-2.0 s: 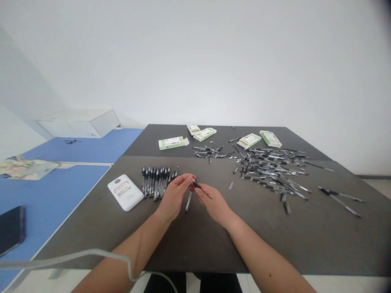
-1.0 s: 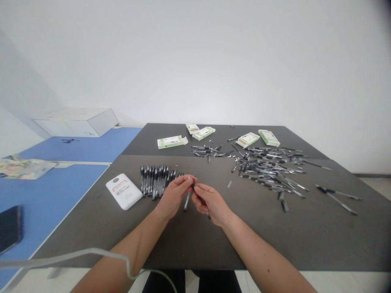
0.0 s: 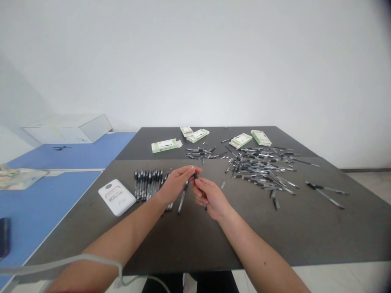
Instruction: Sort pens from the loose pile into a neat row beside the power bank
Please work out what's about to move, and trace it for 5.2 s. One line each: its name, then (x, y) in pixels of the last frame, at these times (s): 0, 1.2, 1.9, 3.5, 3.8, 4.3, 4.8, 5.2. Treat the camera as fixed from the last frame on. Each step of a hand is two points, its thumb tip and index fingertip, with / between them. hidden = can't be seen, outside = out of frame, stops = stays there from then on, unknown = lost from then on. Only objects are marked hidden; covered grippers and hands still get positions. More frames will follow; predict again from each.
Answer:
black gel pen: (200, 190) (203, 173) (198, 179) hidden hidden hidden hidden hidden
thin ink refill: hidden hidden hidden hidden hidden (198, 187) (196, 184) (187, 203)
left hand: (194, 170)/(201, 171) (191, 159)/(192, 159) (187, 171)/(188, 167) (169, 196)/(173, 184) (169, 196)/(174, 184) (169, 197)/(175, 185) (169, 196)/(175, 185) (190, 195)/(194, 195)
right hand: (196, 181)/(192, 186) (203, 177)/(198, 178) (198, 181)/(193, 183) unknown

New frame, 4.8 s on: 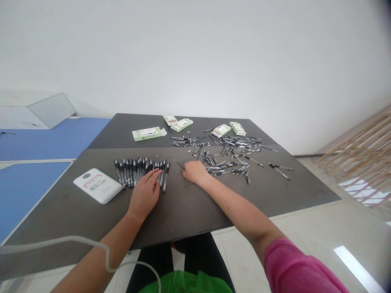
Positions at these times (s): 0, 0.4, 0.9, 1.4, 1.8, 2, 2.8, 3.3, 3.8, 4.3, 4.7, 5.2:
clear pen with black grip: hidden hidden hidden (206, 176) (198, 187) (199, 188) (200, 192) (197, 194) (225, 185) (231, 188) stops
thin ink refill: (183, 168) (179, 182) (172, 177) (170, 174) (174, 176) (175, 176) (178, 178) (177, 178) hidden hidden hidden hidden
left hand: (158, 181)/(163, 171) (179, 177)/(183, 178) (168, 169)/(169, 169) (162, 168)/(164, 167) (163, 169)/(165, 168) (166, 169)/(168, 169) (169, 171)/(171, 170) (182, 181)/(184, 177) (190, 172)/(192, 169) (190, 157)/(190, 157) (195, 156)/(195, 157) (195, 156)/(193, 157)
right hand: (186, 171)/(186, 171) (182, 185)/(182, 188) (213, 168)/(212, 169) (209, 177)/(207, 178) (203, 192)/(201, 192) (204, 192)/(201, 193) (204, 197)/(201, 198) (200, 199)/(198, 199) (226, 192)/(222, 187) (232, 193)/(227, 191) stops

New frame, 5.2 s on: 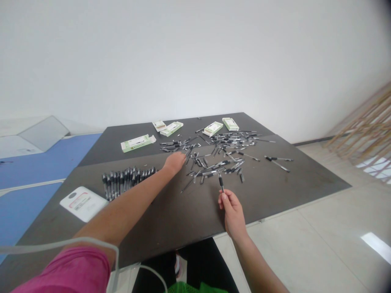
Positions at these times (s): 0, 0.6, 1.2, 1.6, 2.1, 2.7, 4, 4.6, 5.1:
clear pen with black grip: (222, 190) (217, 192) (202, 203) (199, 205) (194, 207) (195, 212) (205, 201) (195, 206) (180, 207)
small silver pen tip: hidden (190, 166) (189, 183) (190, 183) (185, 192) hidden hidden hidden hidden
clear pen cap with black clip: hidden hidden hidden hidden hidden hidden (183, 177) (185, 191) (171, 189)
left hand: (185, 160)/(184, 161) (189, 167)/(189, 169) (187, 185)/(189, 185) (190, 187)/(193, 187) (185, 191)/(189, 191) (188, 193)/(190, 193) (183, 176)/(185, 171) (186, 191)/(188, 186) (170, 192)/(177, 184)
right hand: (223, 195)/(219, 193) (217, 198)/(215, 196) (204, 210)/(201, 209) (200, 210)/(195, 208) (197, 209)/(192, 210) (195, 212)/(190, 214) (206, 203)/(200, 203) (195, 209)/(190, 208) (181, 209)/(176, 209)

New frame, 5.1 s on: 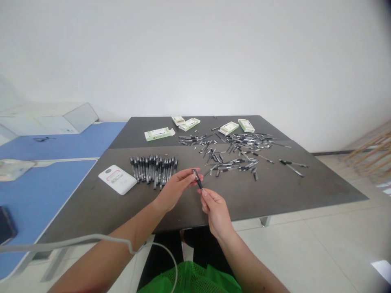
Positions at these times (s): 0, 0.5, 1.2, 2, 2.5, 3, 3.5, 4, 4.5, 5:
clear pen with black grip: (202, 190) (190, 181) hidden hidden hidden hidden hidden hidden hidden hidden
clear pen with black grip: hidden hidden hidden (184, 177) (209, 182) (247, 186) (241, 189) (231, 197) (231, 198) (223, 200)
thin ink refill: hidden hidden hidden hidden hidden hidden (212, 179) (212, 191) (211, 193) (210, 193)
left hand: (196, 176)/(200, 170) (163, 170)/(165, 164) (173, 181)/(177, 175) (185, 187)/(181, 191) (199, 186)/(198, 184) (219, 172)/(213, 172) (214, 181)/(212, 181) (207, 193)/(208, 191) stops
right hand: (203, 191)/(197, 192) (186, 185)/(184, 183) (224, 177)/(221, 173) (194, 184)/(193, 187) (209, 176)/(209, 182) (245, 185)/(242, 192) (240, 191)/(235, 190) (232, 200)/(226, 195) (231, 201)/(225, 194) (223, 202)/(215, 198)

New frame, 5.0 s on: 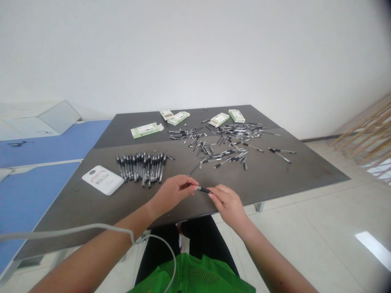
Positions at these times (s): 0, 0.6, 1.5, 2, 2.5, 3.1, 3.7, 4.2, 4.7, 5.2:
clear pen with black grip: (211, 193) (201, 184) (205, 190) (205, 196) (222, 189) (239, 189) (270, 184) (256, 183) (240, 182) (213, 190)
clear pen cap with black clip: hidden hidden hidden hidden hidden (245, 165) (245, 165) (249, 165) (221, 163) (202, 172)
left hand: (196, 187)/(198, 186) (173, 182)/(174, 174) (167, 181)/(169, 175) (195, 178)/(197, 178) (186, 170)/(182, 174) (194, 167)/(190, 170) (226, 160)/(225, 159) (249, 168)/(244, 169) (219, 165)/(223, 168) (203, 177)/(206, 176)
right hand: (211, 194)/(204, 191) (201, 185)/(198, 184) (205, 191)/(200, 190) (205, 197)/(199, 195) (222, 189)/(216, 187) (239, 190)/(233, 187) (271, 184)/(262, 182) unknown

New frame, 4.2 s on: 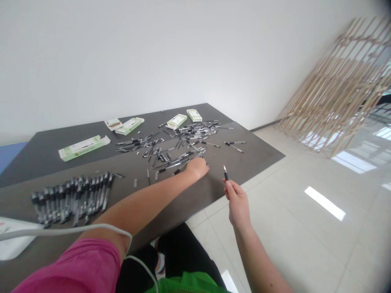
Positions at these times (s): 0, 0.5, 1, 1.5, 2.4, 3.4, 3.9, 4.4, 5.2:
clear pen with black grip: (210, 184) (192, 189) (163, 208) (158, 208) hidden hidden hidden hidden hidden
clear pen cap with black clip: (207, 165) (165, 174) (143, 192) (142, 195) hidden hidden hidden hidden hidden
thin ink refill: hidden hidden hidden hidden hidden hidden hidden (155, 164) (124, 191)
left hand: (208, 168)/(205, 169) (167, 177)/(173, 179) (146, 196)/(154, 193) (145, 199)/(155, 200) (106, 207)/(111, 198) (99, 196)/(104, 184) (129, 189)/(138, 182) (131, 190)/(137, 183) (109, 184)/(116, 183)

